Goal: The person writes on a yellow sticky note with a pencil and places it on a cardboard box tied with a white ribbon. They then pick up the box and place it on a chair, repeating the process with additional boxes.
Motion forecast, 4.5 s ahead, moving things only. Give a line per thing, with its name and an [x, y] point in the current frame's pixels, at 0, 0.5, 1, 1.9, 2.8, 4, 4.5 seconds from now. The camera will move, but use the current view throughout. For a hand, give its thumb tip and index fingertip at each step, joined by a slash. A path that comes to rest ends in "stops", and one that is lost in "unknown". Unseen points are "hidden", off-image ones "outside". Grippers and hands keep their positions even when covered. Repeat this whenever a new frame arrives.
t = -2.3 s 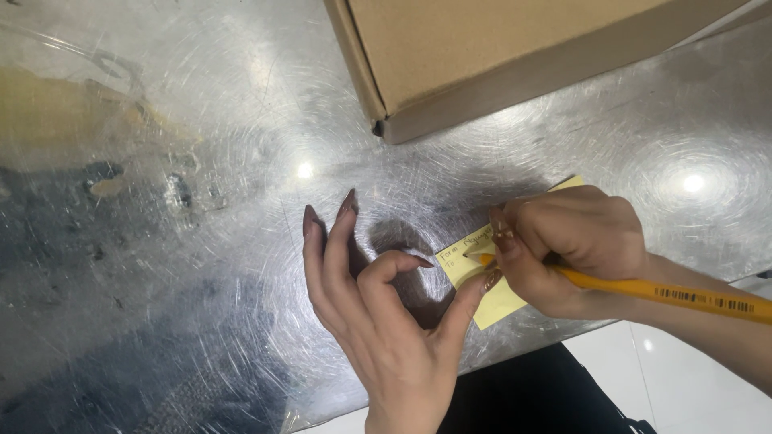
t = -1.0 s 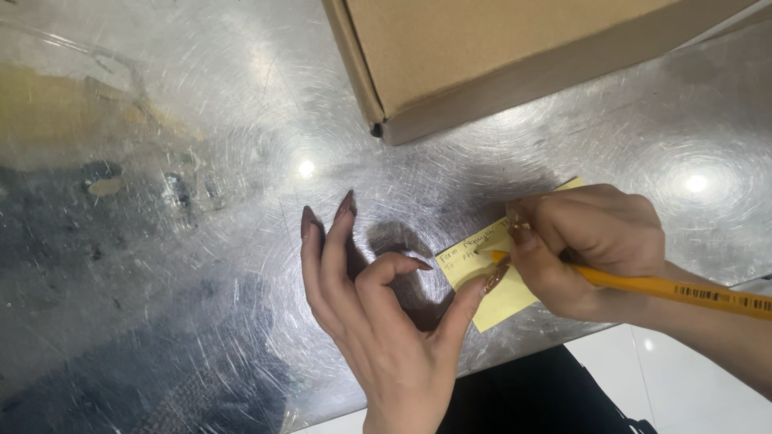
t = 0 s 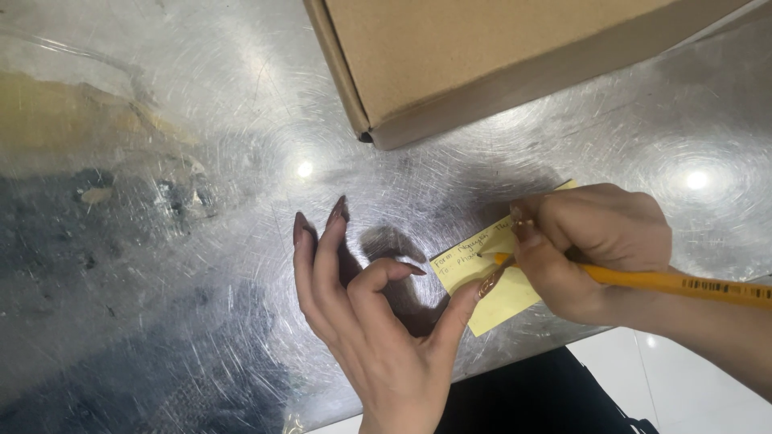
yellow pencil: [651, 281] [664, 275] [664, 275] [672, 273] [680, 268] [684, 268] [698, 249]
right hand: [527, 219]/[587, 262] [535, 203]/[601, 253] [542, 201]/[604, 256] [541, 196]/[610, 253] [558, 191]/[618, 257] [567, 184]/[623, 257] [587, 172]/[642, 241]

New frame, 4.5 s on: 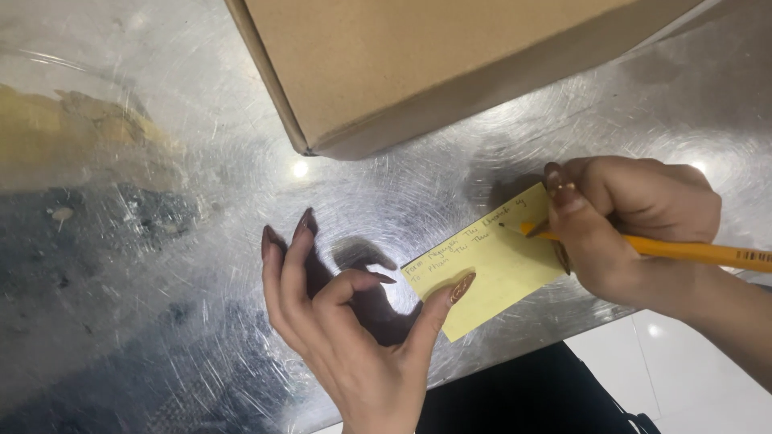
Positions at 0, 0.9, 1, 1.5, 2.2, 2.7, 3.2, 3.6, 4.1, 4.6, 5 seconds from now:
yellow pencil: [673, 250] [670, 262] [674, 261] [687, 248] [732, 201] [729, 175] [661, 161] [566, 232] outside outside outside
yellow sticky note: [490, 262] [484, 266] [484, 265] [487, 264] [462, 248] [421, 221] [352, 214] [184, 176] [60, 62] [44, 38] [53, 43]
left hand: [460, 281]/[373, 285] [455, 285]/[369, 287] [456, 284]/[369, 287] [455, 283]/[370, 283] [422, 281]/[386, 284] [361, 270]/[370, 262] [295, 285]/[309, 256] [119, 256]/[145, 227] outside/[20, 126] outside outside
right hand: [562, 174]/[618, 242] [546, 181]/[605, 248] [550, 181]/[614, 249] [568, 181]/[615, 245] [626, 122]/[640, 177] [562, 102]/[571, 161] [528, 135]/[532, 171] [410, 269]/[371, 239] outside outside outside

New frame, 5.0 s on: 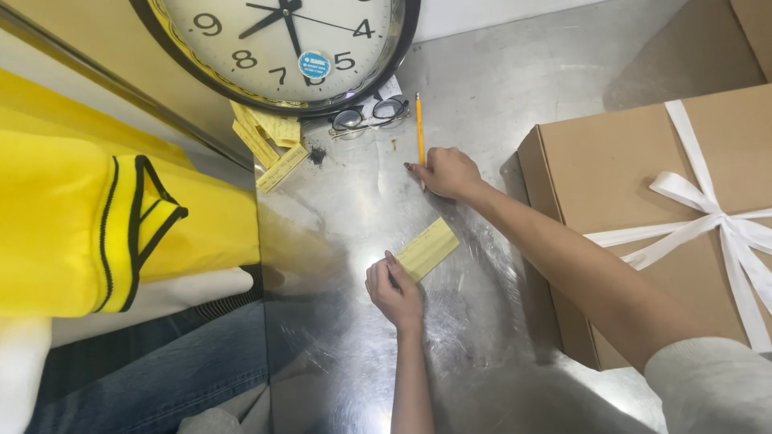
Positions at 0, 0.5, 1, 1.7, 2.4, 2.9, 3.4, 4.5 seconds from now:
yellow sticky note: [425, 251] [461, 226] [673, 205] outside [693, 174] [676, 198] [667, 197] [739, 261]
cardboard box tied with white ribbon: [688, 229] [688, 229] [688, 229] [688, 229] [688, 229] [688, 229] [693, 230] [765, 317]
left hand: [388, 258]/[400, 268] [413, 235]/[426, 240] [635, 205]/[628, 214] [658, 201]/[627, 206] [670, 209]/[638, 209] [668, 206]/[641, 206] [560, 271]/[525, 244] [583, 403]/[563, 367]
right hand: [415, 167]/[432, 175] [506, 197]/[502, 177] [723, 176]/[719, 166] outside [733, 150]/[730, 142] [705, 177]/[703, 167] outside outside

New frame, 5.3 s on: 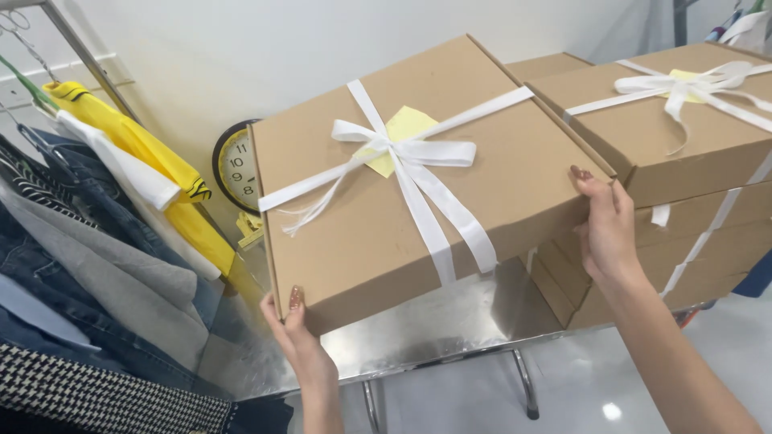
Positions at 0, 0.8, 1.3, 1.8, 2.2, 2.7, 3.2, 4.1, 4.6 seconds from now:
yellow sticky note: [397, 141] outside [701, 21] [695, 38] [714, 35] [735, 27] hidden hidden hidden
cardboard box tied with white ribbon: [422, 181] [771, 16] [729, 58] [718, 74] [738, 69] [614, 92] stops
left hand: [296, 292]/[288, 286] [617, 112]/[587, 100] [615, 114]/[587, 111] [623, 113]/[592, 117] [619, 116]/[571, 107] [556, 162]/[558, 150] [343, 267]/[363, 286] [308, 265]/[310, 267] [327, 270]/[327, 265]
right hand: [584, 180]/[579, 176] outside outside outside outside outside [498, 222]/[501, 228] [412, 248]/[407, 259] [429, 263]/[428, 254]

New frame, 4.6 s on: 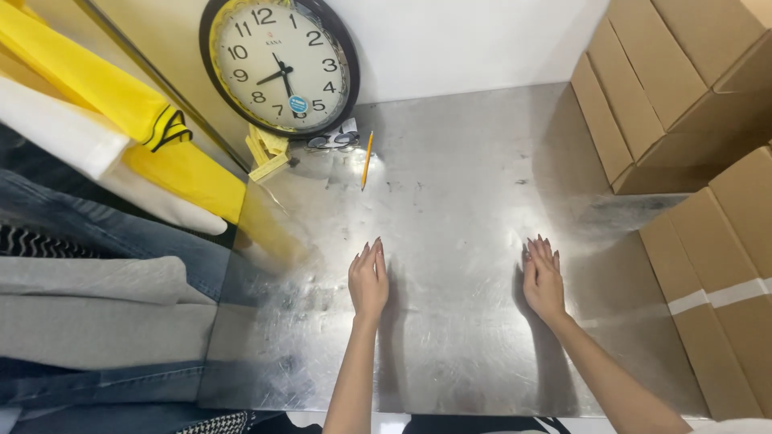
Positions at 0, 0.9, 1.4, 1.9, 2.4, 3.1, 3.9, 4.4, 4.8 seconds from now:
left hand: [381, 252]/[380, 240] [385, 254]/[372, 235] [383, 257]/[372, 237] [383, 257]/[372, 237] [383, 257]/[371, 237] [393, 255]/[370, 236] [395, 252]/[397, 236] [528, 325]/[513, 297] outside
right hand: [527, 257]/[527, 239] [514, 254]/[520, 231] [520, 260]/[521, 232] [520, 259]/[520, 232] [511, 257]/[519, 231] [496, 252]/[516, 227] [532, 242]/[524, 232] [622, 297]/[608, 298] outside

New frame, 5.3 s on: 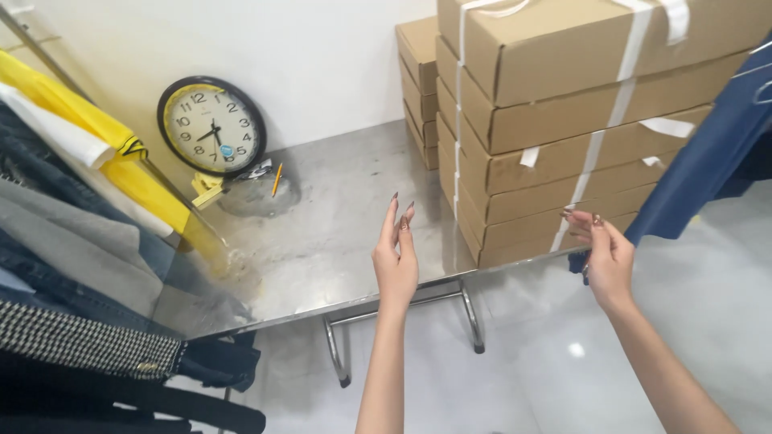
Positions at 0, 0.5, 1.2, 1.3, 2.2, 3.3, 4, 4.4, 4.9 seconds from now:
cardboard box tied with white ribbon: [591, 42] [591, 42] [596, 22] [598, 25] [665, 181] outside outside outside outside
left hand: [402, 231]/[394, 198] [467, 146]/[448, 120] [498, 45]/[479, 49] [503, 55]/[482, 53] [530, 344]/[471, 285] outside unknown
right hand: [596, 221]/[574, 216] [716, 134]/[730, 110] outside outside outside outside outside outside outside

